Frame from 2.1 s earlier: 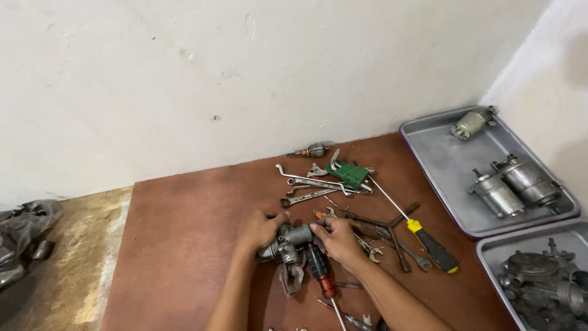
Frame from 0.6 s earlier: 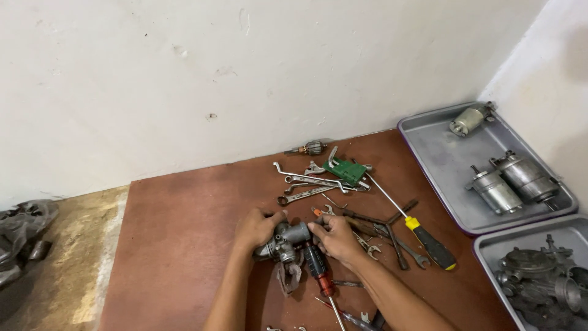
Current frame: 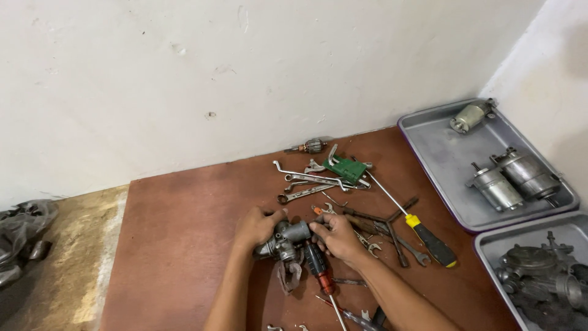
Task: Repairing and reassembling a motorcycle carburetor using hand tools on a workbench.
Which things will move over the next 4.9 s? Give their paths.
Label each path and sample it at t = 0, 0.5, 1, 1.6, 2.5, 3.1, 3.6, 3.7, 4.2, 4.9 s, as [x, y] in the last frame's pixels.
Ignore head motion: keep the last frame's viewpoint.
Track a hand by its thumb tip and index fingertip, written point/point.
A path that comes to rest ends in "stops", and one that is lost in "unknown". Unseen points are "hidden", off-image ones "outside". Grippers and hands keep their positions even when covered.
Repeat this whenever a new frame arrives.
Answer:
left hand: [288, 213]/[276, 225] [287, 212]/[280, 226] [285, 212]/[278, 226] [285, 213]/[279, 228] [284, 212]/[279, 226] [284, 214]/[279, 227] [281, 211]/[273, 234] [281, 212]/[274, 232] [280, 213]/[278, 230] [264, 200]/[281, 221]
right hand: [314, 225]/[312, 229] [313, 220]/[313, 227] [320, 218]/[314, 217] [314, 225]/[310, 226] [319, 216]/[314, 219] [315, 223]/[308, 222] [322, 237]/[313, 226] [331, 235]/[320, 223] [301, 238]/[299, 221] [289, 259]/[295, 234]

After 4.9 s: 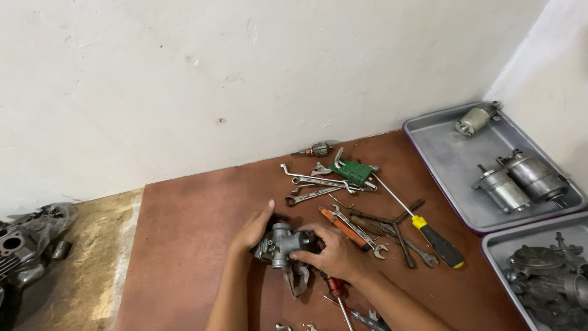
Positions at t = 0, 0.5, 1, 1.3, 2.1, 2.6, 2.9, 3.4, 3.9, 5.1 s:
grey metal carburetor: [284, 245] [282, 239] [275, 239] [267, 237] [277, 240] [277, 241] [277, 241] [280, 242] stops
dirty grey-brown rag: [297, 279] [297, 279] [297, 279] [303, 248] [310, 231] [311, 235] [310, 239] stops
left hand: [270, 202]/[287, 223] [286, 230]/[284, 224] [277, 225]/[281, 221] [265, 222]/[275, 218] [280, 225]/[284, 222] [281, 225]/[285, 225] [281, 226]/[284, 225] [284, 227]/[285, 225] stops
right hand: [294, 258]/[300, 234] [298, 240]/[300, 219] [303, 262]/[307, 246] [302, 280]/[302, 275] [319, 226]/[312, 221] [304, 239]/[304, 231] [318, 234]/[304, 234] [311, 234]/[301, 230] [319, 228]/[309, 222] [315, 238]/[308, 227]

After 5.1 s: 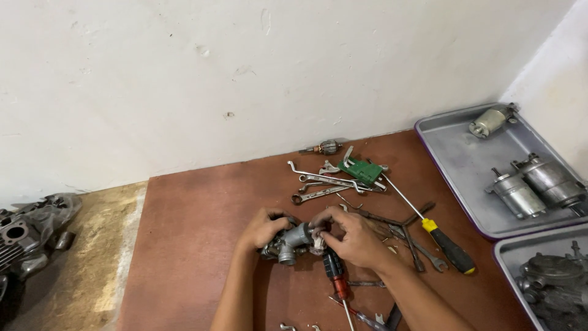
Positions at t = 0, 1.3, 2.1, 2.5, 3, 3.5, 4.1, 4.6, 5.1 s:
grey metal carburetor: [288, 240] [290, 241] [293, 243] [293, 242] [288, 240] [285, 244] [295, 220] [292, 221] [304, 223]
dirty grey-brown rag: [319, 239] [321, 242] [325, 244] [324, 245] [317, 258] [317, 258] [314, 244] [307, 270] [307, 270]
left hand: [291, 226]/[292, 225] [293, 228]/[293, 227] [296, 228]/[296, 227] [295, 228]/[295, 229] [290, 226]/[291, 226] [286, 224]/[293, 224] [285, 212]/[288, 205] [285, 211]/[283, 211] [294, 217]/[293, 217]
right hand: [322, 236]/[315, 225] [318, 235]/[314, 232] [322, 236]/[319, 231] [324, 235]/[323, 232] [315, 243]/[315, 211] [293, 232]/[300, 229] [313, 203]/[312, 204] [312, 208]/[312, 205] [334, 199]/[327, 217]

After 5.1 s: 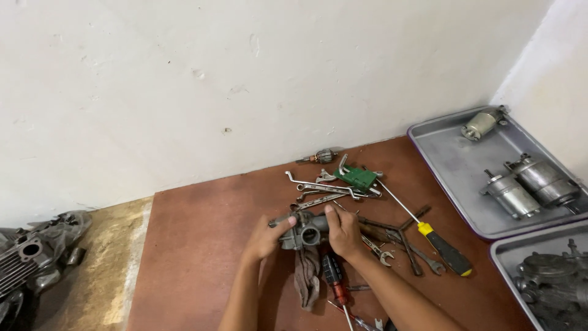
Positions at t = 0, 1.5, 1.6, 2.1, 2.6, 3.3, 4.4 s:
grey metal carburetor: [303, 231] [308, 227] [309, 224] [309, 216] stops
left hand: [293, 226]/[293, 226] [305, 226]/[300, 232] [304, 225]/[298, 228] [297, 202]/[289, 211] [305, 209]/[291, 212] [294, 214]/[300, 220] [282, 215]/[297, 219]
right hand: [331, 207]/[325, 224] [333, 198]/[332, 222] [334, 197]/[332, 216] [313, 218]/[320, 183] [317, 227]/[325, 193] [318, 226]/[332, 188] [328, 216]/[325, 185]

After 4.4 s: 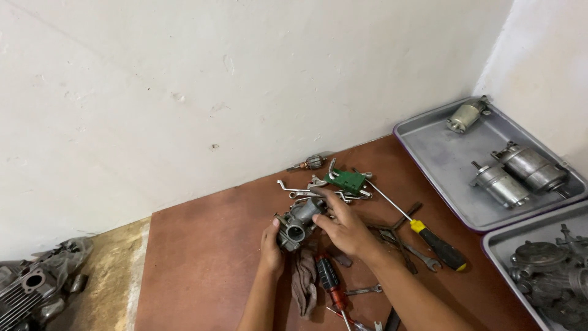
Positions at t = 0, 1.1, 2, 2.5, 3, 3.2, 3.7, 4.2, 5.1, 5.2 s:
grey metal carburetor: [299, 224] [284, 231] [284, 226] [284, 226] [286, 227] [285, 228] [292, 227] [297, 226] stops
left hand: [275, 223]/[290, 225] [260, 215]/[293, 223] [246, 214]/[293, 224] [248, 215]/[288, 220] [246, 212]/[291, 224] [245, 213]/[292, 228] [261, 220]/[292, 235] [277, 243]/[294, 226] [255, 220]/[298, 220] [255, 220]/[298, 216]
right hand: [316, 220]/[311, 189] [312, 230]/[303, 205] [310, 222]/[308, 202] [312, 225]/[309, 206] [312, 226]/[309, 206] [312, 226]/[308, 207] [313, 222]/[312, 205] [316, 218]/[316, 196] stops

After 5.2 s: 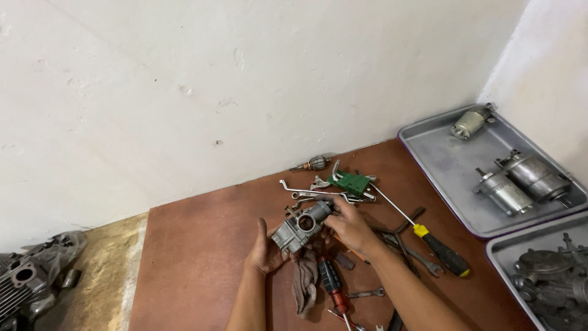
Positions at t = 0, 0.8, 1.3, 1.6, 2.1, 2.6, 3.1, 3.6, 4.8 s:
grey metal carburetor: [300, 227] [294, 223] [303, 229] [304, 229] [305, 232] [305, 232] [297, 230] [299, 233] [300, 241]
left hand: [259, 218]/[301, 216] [259, 215]/[294, 219] [260, 219]/[300, 210] [274, 227]/[294, 196] [291, 250]/[294, 215] [293, 255]/[295, 217] [268, 219]/[288, 208] [272, 215]/[293, 210] [281, 223]/[284, 236]
right hand: [328, 223]/[318, 197] [320, 213]/[317, 200] [329, 217]/[318, 201] [316, 219]/[315, 205] [320, 227]/[315, 213] [321, 228]/[314, 215] [318, 230]/[315, 215] [321, 238]/[319, 225] [320, 252]/[317, 237]

